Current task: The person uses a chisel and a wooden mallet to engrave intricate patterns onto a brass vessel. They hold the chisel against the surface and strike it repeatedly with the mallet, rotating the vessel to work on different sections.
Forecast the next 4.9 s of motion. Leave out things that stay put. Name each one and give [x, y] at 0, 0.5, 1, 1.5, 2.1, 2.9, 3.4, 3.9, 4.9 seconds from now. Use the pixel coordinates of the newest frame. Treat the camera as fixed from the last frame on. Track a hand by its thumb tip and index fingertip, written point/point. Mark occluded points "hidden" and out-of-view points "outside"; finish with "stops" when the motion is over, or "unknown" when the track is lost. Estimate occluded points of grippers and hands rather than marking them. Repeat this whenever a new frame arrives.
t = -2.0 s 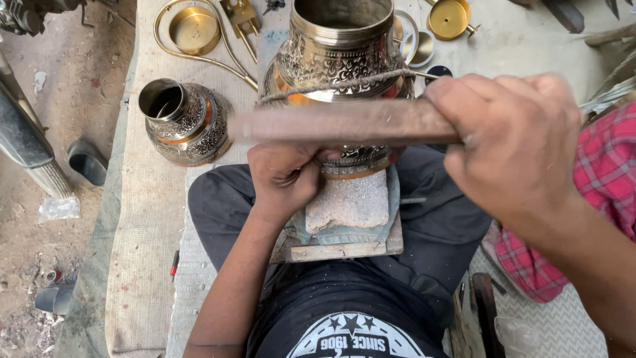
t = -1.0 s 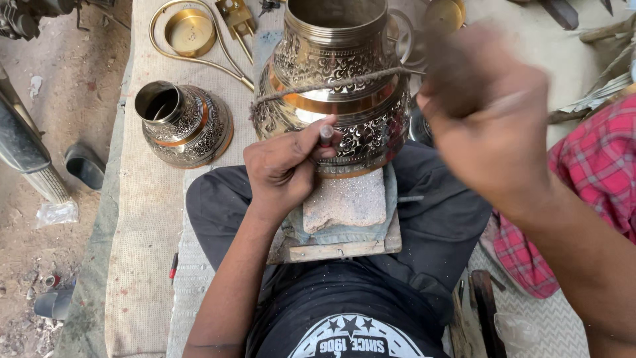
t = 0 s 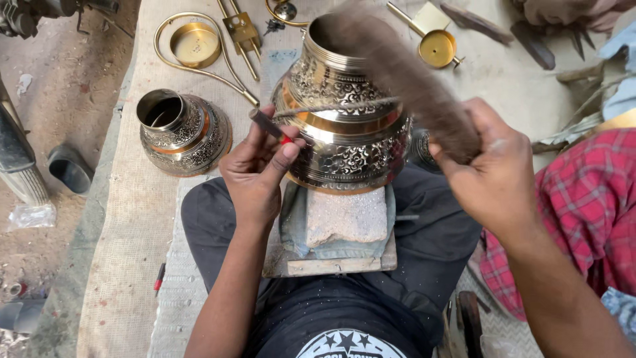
wooden mallet stick: [412, 85] [428, 41] [361, 110] [360, 117] [450, 17] [468, 41] [431, 96] [398, 103] [378, 81]
small steel chisel with red band: [272, 128] [332, 142] [329, 143] [331, 138] [333, 134] [340, 123] [341, 127] hidden hidden
left hand: [294, 147]/[272, 110] [312, 157]/[332, 121] [311, 149]/[330, 125] [308, 151]/[330, 139] [306, 151]/[327, 123] [318, 141]/[333, 113] [320, 146]/[335, 120] [321, 139]/[330, 117] [298, 126]/[308, 102]
right hand: [434, 144]/[443, 124] [436, 116]/[453, 71] [439, 99]/[416, 84] [436, 111]/[404, 91] [394, 109]/[409, 80] [443, 122]/[464, 83] [444, 120]/[446, 105] [435, 116]/[435, 85] [447, 82]/[416, 54]

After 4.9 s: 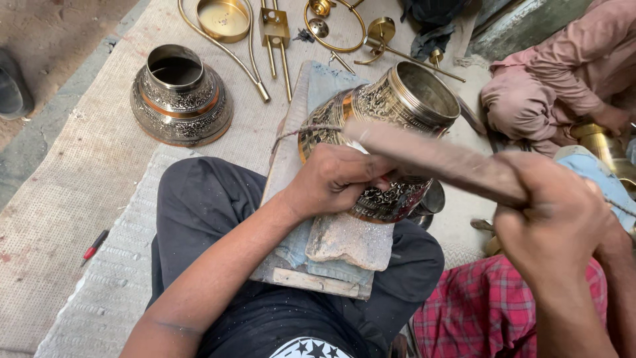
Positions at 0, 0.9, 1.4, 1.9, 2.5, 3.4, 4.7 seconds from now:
wooden mallet stick: [452, 165] [505, 172] [564, 158] [477, 164] [467, 211] [506, 149] [556, 101]
small steel chisel with red band: hidden [431, 158] [444, 146] [428, 118] [411, 86] [471, 138] [445, 123]
left hand: [368, 172]/[403, 164] [398, 166]/[448, 148] [399, 148]/[449, 136] [407, 141]/[440, 139] [407, 112]/[423, 76] [438, 150]/[495, 120] [413, 137]/[467, 101]
right hand: [507, 189]/[498, 162] [543, 219]/[548, 184] [510, 175]/[535, 151] [507, 185]/[514, 159] [427, 239]/[443, 228] [539, 182]/[540, 139] [552, 141]/[564, 109]

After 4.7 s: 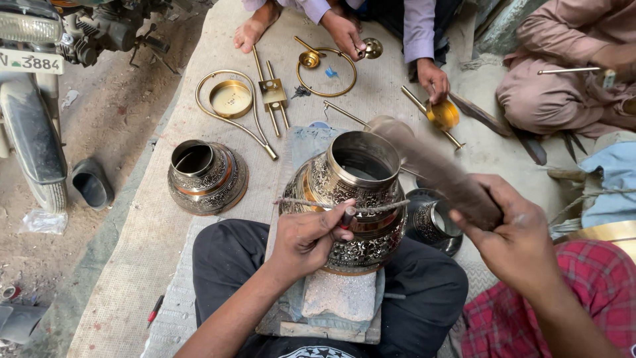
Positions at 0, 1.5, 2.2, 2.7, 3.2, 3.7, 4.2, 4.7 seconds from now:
wooden mallet stick: [447, 179] [384, 192] [375, 178] [420, 67] [364, 181] [386, 191] [389, 180] [375, 171]
small steel chisel with red band: [347, 218] [340, 211] [319, 208] [301, 210] [299, 211] [307, 218] [311, 219] [309, 212]
left hand: [329, 229]/[352, 202] [317, 227]/[337, 199] [304, 220]/[320, 189] [295, 226]/[294, 195] [291, 223]/[292, 198] [305, 233]/[298, 205] [303, 236]/[303, 204] [305, 232]/[298, 196]
right hand: [453, 216]/[455, 185] [445, 220]/[422, 186] [411, 195]/[401, 167] [389, 171]/[395, 135] [419, 189]/[381, 154] [453, 216]/[424, 174] [451, 181]/[415, 158] [442, 179]/[404, 148]

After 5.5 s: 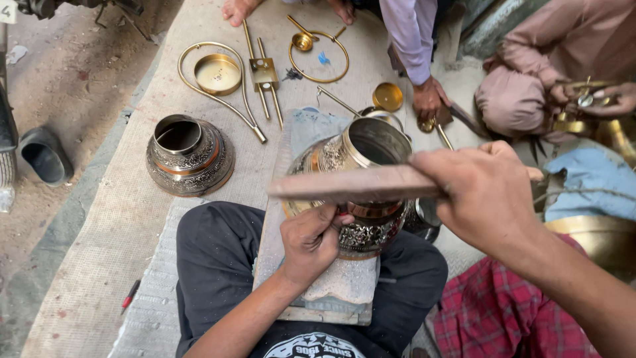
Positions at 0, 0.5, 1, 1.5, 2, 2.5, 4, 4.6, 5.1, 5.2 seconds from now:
wooden mallet stick: [393, 183] [409, 184] [445, 101] [413, 116] [459, 123] [465, 147] [381, 189] [372, 149] [390, 204] [418, 207]
small steel chisel with red band: [340, 209] [328, 206] [333, 197] [329, 191] [313, 188] [342, 208] [325, 212] [326, 210] [331, 215] [335, 213]
left hand: [336, 215]/[345, 198] [334, 214]/[332, 191] [336, 208]/[337, 179] [333, 204]/[334, 174] [322, 205]/[316, 174] [345, 224]/[352, 191] [330, 218]/[331, 191] [333, 220]/[334, 195] [331, 222]/[339, 205] [337, 224]/[341, 196]
right hand: [443, 192]/[417, 163] [457, 191]/[432, 172] [442, 163]/[446, 142] [449, 153]/[443, 124] [433, 204]/[446, 174] [450, 223]/[470, 199] [447, 203]/[423, 178] [439, 205]/[426, 169] [454, 226]/[436, 197] [471, 238]/[451, 206]

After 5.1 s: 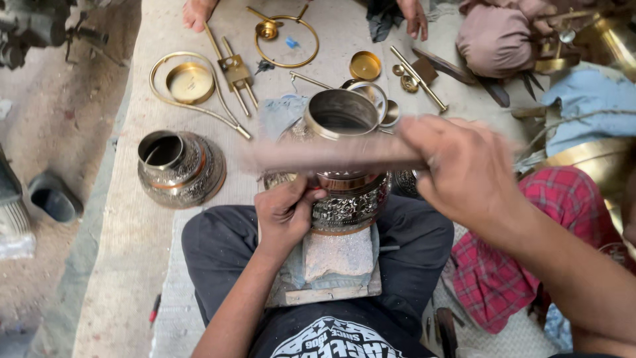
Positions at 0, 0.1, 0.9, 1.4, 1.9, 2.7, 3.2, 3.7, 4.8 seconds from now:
wooden mallet stick: [363, 154] [393, 152] [504, 171] [429, 157] [418, 162] [454, 140] [384, 177] [403, 170] [494, 191]
small steel chisel with red band: [311, 180] [313, 176] [340, 194] [336, 190] [337, 185] [338, 183] [339, 186] [341, 189] [329, 203]
left hand: [314, 187]/[316, 168] [319, 188]/[313, 158] [314, 202]/[337, 187] [316, 200]/[332, 181] [320, 200]/[334, 177] [318, 193]/[334, 174] [317, 196]/[324, 197] [310, 199]/[337, 185] [307, 211]/[327, 200]
right hand: [429, 161]/[405, 136] [450, 171]/[425, 143] [426, 175]/[451, 152] [427, 182]/[431, 163] [436, 187]/[425, 166] [419, 183]/[430, 161] [436, 194]/[418, 168] [438, 202]/[438, 176] [418, 210]/[431, 195]

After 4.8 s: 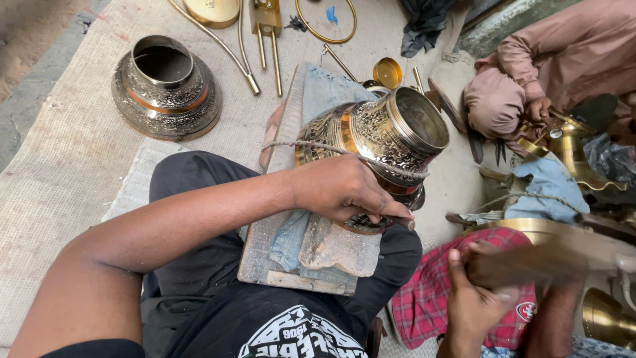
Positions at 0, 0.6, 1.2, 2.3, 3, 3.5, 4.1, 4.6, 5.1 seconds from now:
wooden mallet stick: [547, 263] [493, 261] [475, 253] [471, 238] [445, 251] [451, 263] [442, 255] [520, 284] [418, 241]
small steel chisel with red band: [402, 221] [403, 219] [403, 220] [401, 227] [386, 237] [394, 236] [395, 239] [394, 237] [379, 228]
left hand: [369, 218]/[406, 219] [370, 218]/[406, 216] [368, 215]/[405, 218] [363, 223]/[407, 225] [357, 234]/[397, 238] [352, 231]/[399, 235] [362, 235]/[401, 236] [362, 231]/[400, 236] [361, 231]/[391, 236]
right hand: [460, 250]/[482, 244] [450, 252]/[468, 242] [443, 251]/[465, 241] [420, 257]/[438, 250] [418, 270]/[435, 262] [429, 267]/[445, 263] [421, 258]/[438, 253] [420, 258]/[448, 256] [415, 254]/[425, 247]

